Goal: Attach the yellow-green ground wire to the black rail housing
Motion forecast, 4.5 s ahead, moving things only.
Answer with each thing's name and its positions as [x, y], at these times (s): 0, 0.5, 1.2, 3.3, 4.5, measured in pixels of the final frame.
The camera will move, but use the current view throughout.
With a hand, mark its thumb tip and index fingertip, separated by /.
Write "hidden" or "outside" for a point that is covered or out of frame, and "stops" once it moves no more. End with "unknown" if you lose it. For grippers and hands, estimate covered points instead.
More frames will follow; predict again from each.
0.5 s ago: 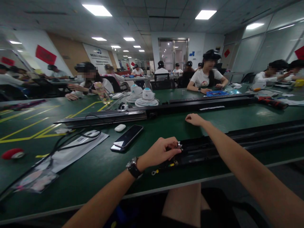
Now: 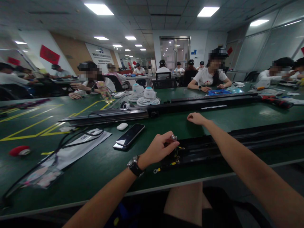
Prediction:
left hand: [179, 144]/[173, 147] [180, 145]/[173, 149] [179, 146]/[173, 150] [177, 144]/[179, 144] [181, 145]/[178, 150]

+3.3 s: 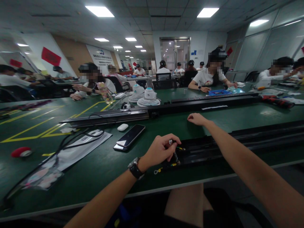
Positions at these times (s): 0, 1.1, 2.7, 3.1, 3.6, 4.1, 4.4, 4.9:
small metal socket wrench: [173, 147] [176, 146] [178, 147] [177, 144] [170, 135] [171, 131] [222, 125] [256, 134]
left hand: [178, 145]/[180, 145] [182, 146]/[178, 151] [179, 141]/[179, 144] [176, 137]/[177, 139] [166, 129]/[169, 130] [168, 132]/[167, 124] [171, 161]/[171, 137] [172, 175]/[176, 142]

